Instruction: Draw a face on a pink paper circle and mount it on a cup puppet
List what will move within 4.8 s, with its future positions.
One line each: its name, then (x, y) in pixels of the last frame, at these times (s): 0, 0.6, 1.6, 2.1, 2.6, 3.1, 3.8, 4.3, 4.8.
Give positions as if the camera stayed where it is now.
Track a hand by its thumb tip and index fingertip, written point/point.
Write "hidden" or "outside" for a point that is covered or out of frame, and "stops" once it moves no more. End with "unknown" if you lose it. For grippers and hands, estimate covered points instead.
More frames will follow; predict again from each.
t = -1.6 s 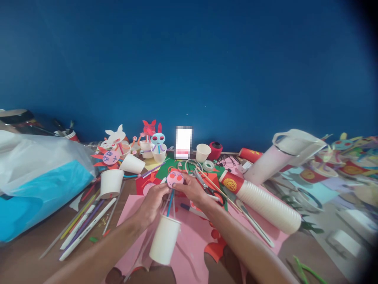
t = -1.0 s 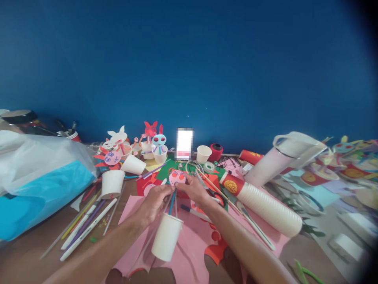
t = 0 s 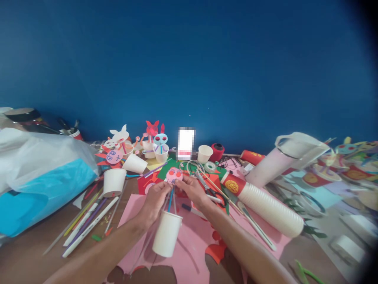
left hand: (174, 184)/(170, 191) (175, 188)/(174, 192) (177, 188)/(172, 193) (176, 189)/(174, 191) (176, 187)/(173, 190) (178, 189)/(175, 192) (182, 193)/(178, 197) (179, 191)/(176, 196) (179, 191)/(176, 195)

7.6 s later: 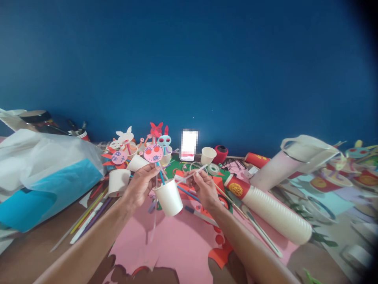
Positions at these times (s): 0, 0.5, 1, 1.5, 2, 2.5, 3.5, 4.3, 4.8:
white paper cup puppet with pink face and straws: (168, 195) (171, 196) (172, 197) (171, 197) (174, 200) (174, 200) (171, 197) (173, 200) (174, 202)
right hand: (194, 173)/(190, 176) (195, 172)/(194, 179) (196, 172)/(192, 177) (187, 181)/(184, 178) (189, 177)/(186, 177) (190, 176)/(187, 177) (183, 182)/(180, 183) (183, 183)/(181, 180) (188, 177)/(186, 174)

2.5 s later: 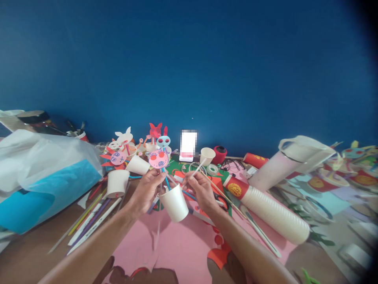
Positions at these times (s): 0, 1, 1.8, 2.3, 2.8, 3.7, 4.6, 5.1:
right hand: (190, 176)/(186, 177) (182, 183)/(180, 184) (182, 183)/(181, 181) (187, 177)/(185, 174) (188, 177)/(185, 174) (183, 184)/(180, 180) (185, 179)/(183, 177) (195, 168)/(190, 169)

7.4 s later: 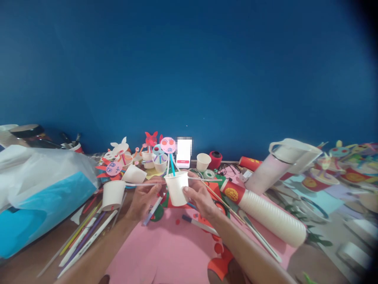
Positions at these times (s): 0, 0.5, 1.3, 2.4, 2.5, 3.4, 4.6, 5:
white paper cup puppet with pink face and straws: (177, 187) (175, 188) (172, 192) (170, 195) (171, 195) (174, 204) (178, 208) (180, 212)
left hand: (162, 185)/(164, 184) (163, 180)/(162, 184) (164, 180)/(166, 178) (162, 182)/(163, 189) (162, 182)/(162, 190) (168, 188)/(167, 196) unknown
right hand: (185, 187)/(182, 170) (179, 192)/(180, 173) (175, 195)/(178, 174) (185, 182)/(183, 181) (186, 182)/(184, 181) (187, 182)/(182, 187) (183, 184)/(179, 182) (180, 188)/(178, 185)

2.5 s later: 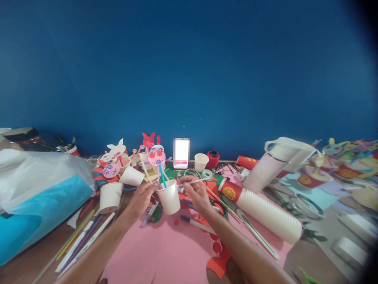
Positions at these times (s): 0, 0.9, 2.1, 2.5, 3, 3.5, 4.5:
white paper cup puppet with pink face and straws: (169, 196) (172, 205) (176, 209) (178, 212) stops
left hand: (160, 184)/(160, 191) (165, 189)/(165, 197) unknown
right hand: (184, 182)/(182, 181) (185, 182)/(180, 188) (180, 185)/(177, 183) (178, 188)/(176, 186) (182, 187)/(176, 185) stops

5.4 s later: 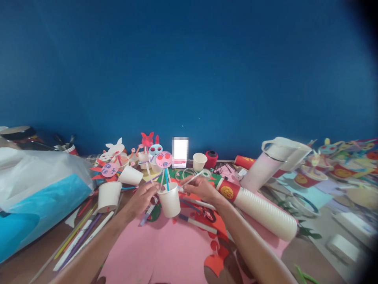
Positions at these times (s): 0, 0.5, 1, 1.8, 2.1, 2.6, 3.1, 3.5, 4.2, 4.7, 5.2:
white paper cup puppet with pink face and straws: (169, 200) (167, 194) (168, 194) (167, 187) (169, 182) (166, 188) stops
left hand: (161, 186)/(163, 191) (159, 182)/(159, 190) (158, 182)/(158, 193) (158, 183)/(159, 172) (159, 190)/(157, 193) (163, 195)/(165, 185) (163, 195)/(163, 190) (166, 195)/(166, 198) (165, 199)/(164, 200) (165, 195)/(164, 203) (171, 195)/(168, 201)
right hand: (183, 187)/(181, 186) (185, 179)/(183, 180) (187, 178)/(185, 181) (181, 180)/(179, 184) (184, 179)/(181, 182) (179, 184)/(176, 187) (174, 191)/(171, 194) (170, 196)/(167, 198) (166, 200)/(165, 204) (169, 199)/(167, 200) (171, 195)/(170, 195)

